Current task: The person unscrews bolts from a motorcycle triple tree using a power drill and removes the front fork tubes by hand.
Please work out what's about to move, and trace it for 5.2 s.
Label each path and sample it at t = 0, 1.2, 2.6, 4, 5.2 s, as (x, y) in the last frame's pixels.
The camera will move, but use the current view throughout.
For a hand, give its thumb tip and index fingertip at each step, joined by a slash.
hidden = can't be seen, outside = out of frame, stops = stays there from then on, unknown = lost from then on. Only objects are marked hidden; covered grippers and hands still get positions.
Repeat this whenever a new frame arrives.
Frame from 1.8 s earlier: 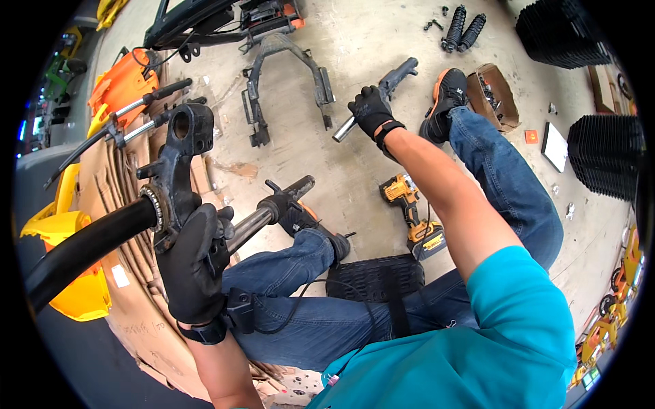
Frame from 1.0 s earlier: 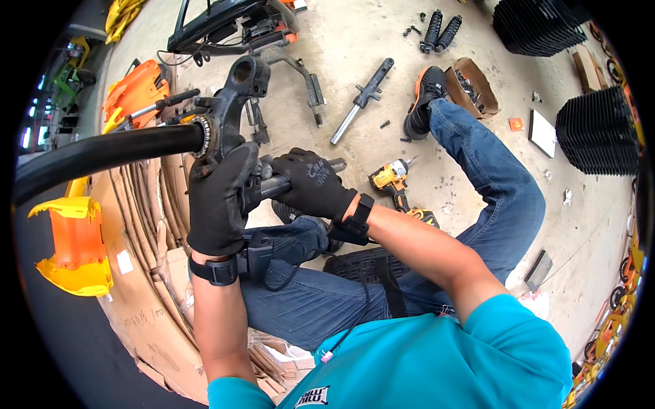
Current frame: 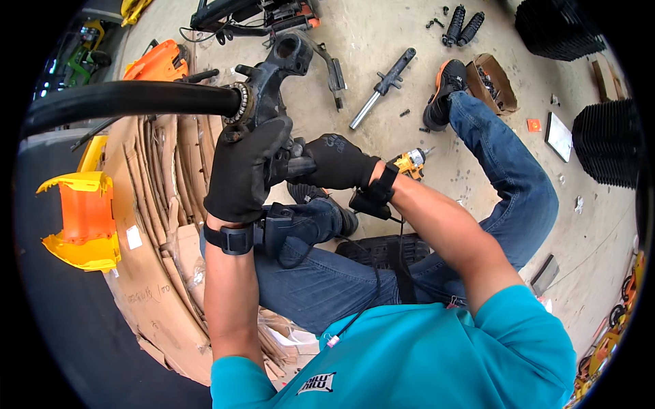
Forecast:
black triple tree with steering stem: (241, 102) (229, 96) (177, 121) (218, 113) (198, 129)
fork tube with orange reflector: (307, 165) (317, 159) (407, 86) stops
left hand: (283, 151)/(286, 116) (273, 146)/(281, 111) (218, 146)/(219, 119) (263, 146)/(265, 132) (240, 170)/(238, 144)
right hand: (297, 179)/(299, 165) (303, 180)/(307, 167) (406, 117)/(406, 113) (317, 105)/(304, 107) (353, 133)/(357, 124)

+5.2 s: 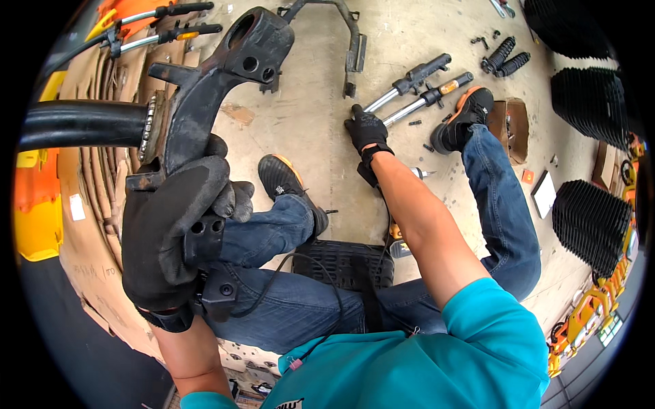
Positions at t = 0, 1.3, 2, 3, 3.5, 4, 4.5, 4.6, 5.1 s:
black triple tree with steering stem: (152, 126) (95, 220) (86, 180) (61, 224) hidden (99, 316) (139, 265) (148, 259) (172, 198)
left hand: (220, 220)/(218, 158) (270, 147)/(273, 148) (195, 104)/(245, 118) (217, 105)/(227, 104) (87, 173)/(78, 148) (161, 227)/(153, 215) (192, 195)/(196, 193) (202, 191)/(205, 191) (225, 158)/(229, 162)
right hand: (348, 123)/(355, 113) (385, 125)/(385, 118) (373, 124)/(372, 126) (382, 149)/(383, 149) (402, 160)/(406, 159) (403, 164)/(401, 165) (408, 170)/(406, 170) (409, 171)/(407, 171) (418, 172)/(415, 168)

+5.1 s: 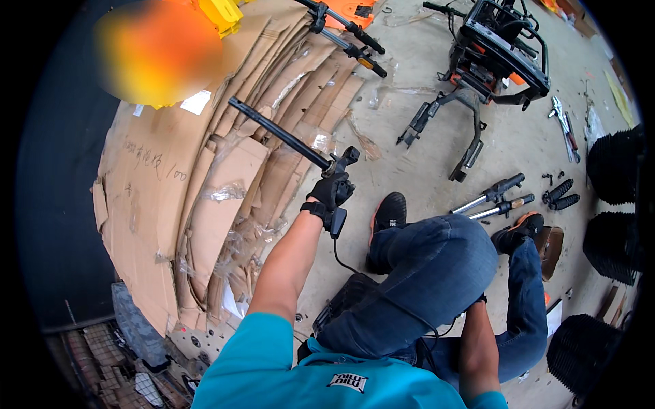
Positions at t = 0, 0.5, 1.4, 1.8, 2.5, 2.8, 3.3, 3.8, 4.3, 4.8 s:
black triple tree with steering stem: (325, 166) (322, 149) (315, 149) stops
complete front fork assembly with stem and two tubes: (319, 16) (319, 16) (319, 16) (319, 16) (319, 16) (319, 16) (319, 16) (319, 16) (335, 5) (334, 3)
left hand: (343, 172)/(344, 177) (337, 163)/(338, 166) (320, 167)/(318, 168) (320, 172)/(307, 170) (322, 189)/(319, 195) (331, 147)/(330, 150) (323, 43)/(318, 50) (322, 32)/(305, 32) (321, 30)/(307, 24) (331, 24)/(326, 23)
right hand: (466, 263)/(464, 260) (464, 266)/(465, 263) (466, 270)/(464, 269) (465, 272)/(465, 271) (465, 266)/(465, 266) (466, 263)/(467, 264) (456, 253)/(461, 254) (439, 253)/(441, 252) (428, 247)/(429, 247) (429, 243)/(430, 243)

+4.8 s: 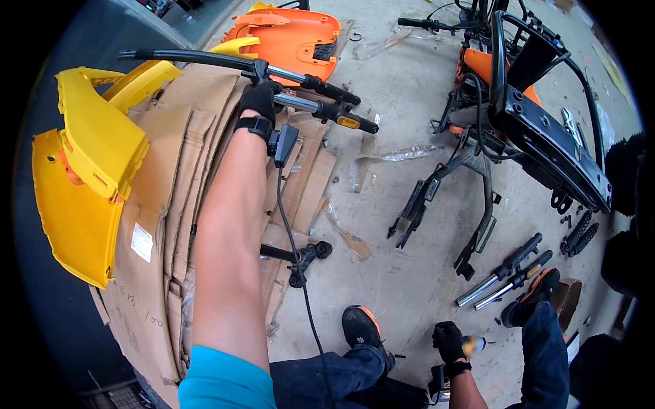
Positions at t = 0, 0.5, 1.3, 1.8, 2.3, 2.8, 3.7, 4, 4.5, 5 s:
complete front fork assembly with stem and two tubes: (260, 75) (266, 76) (308, 297) (487, 385) (457, 397) (368, 338) (357, 320) (365, 322) (385, 321) (391, 294)
left hand: (282, 86)/(277, 83) (275, 105)/(275, 96) (313, 394)/(298, 359) outside outside (365, 402)/(378, 389) (371, 378)/(375, 358) (383, 386)/(384, 367) (388, 384)/(392, 372) (382, 397)/(386, 368)
right hand: (436, 329)/(437, 327) (436, 321)/(436, 318) (325, 387)/(350, 364) outside outside (400, 323)/(409, 305) (386, 300)/(393, 276) (411, 304)/(415, 279) (402, 370)/(397, 342) (389, 353)/(396, 342)

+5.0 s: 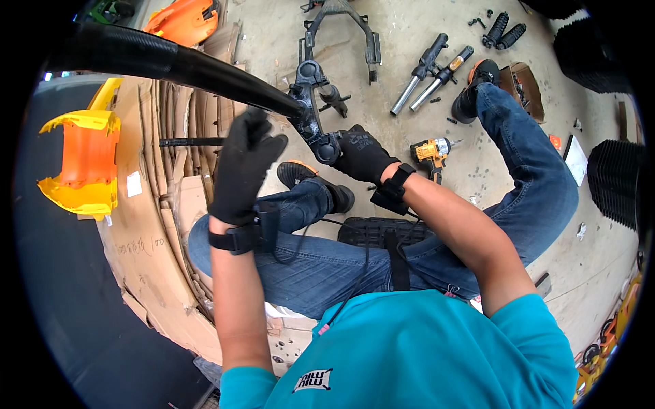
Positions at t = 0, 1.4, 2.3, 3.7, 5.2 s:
complete front fork assembly with stem and two tubes: (307, 112) (298, 117) (295, 131) (295, 132) (265, 115)
left hand: (280, 139)/(272, 114) (298, 115)/(295, 91) (291, 123)/(280, 104) (296, 125)/(287, 107) (267, 118)/(268, 103)
right hand: (332, 161)/(334, 150) (436, 151)/(446, 149) (358, 157)/(340, 126) (341, 149)/(354, 128) (434, 145)/(447, 144)

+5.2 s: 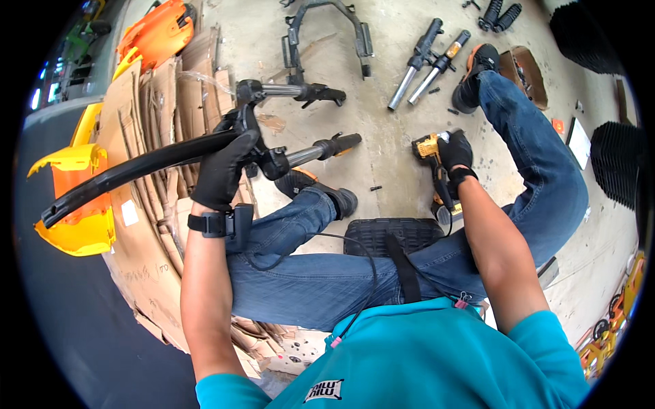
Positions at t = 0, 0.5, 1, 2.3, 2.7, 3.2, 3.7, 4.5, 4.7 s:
complete front fork assembly with stem and two tubes: (251, 133) (263, 126) (264, 128) (277, 131) (269, 106) (265, 109) (282, 132) (290, 144) (288, 145)
yellow and black DeWalt power drill: (438, 174) (436, 170) (436, 170) (342, 243) (329, 253) (303, 259) (281, 271) (267, 302) (255, 302)
left hand: (252, 136)/(252, 118) (262, 132)/(247, 106) (266, 132)/(250, 105) (285, 144)/(267, 98) (281, 111)/(273, 102) (273, 105)/(274, 102) (292, 134)/(281, 112) (301, 150)/(280, 122) (300, 154)/(283, 122)
right hand: (435, 138)/(448, 136) (429, 165)/(450, 159) (429, 152)/(446, 151) (426, 154)/(423, 138) (428, 159)/(419, 136) (423, 158)/(413, 136) (423, 165)/(408, 144) (422, 166)/(406, 145) (416, 170)/(400, 150)

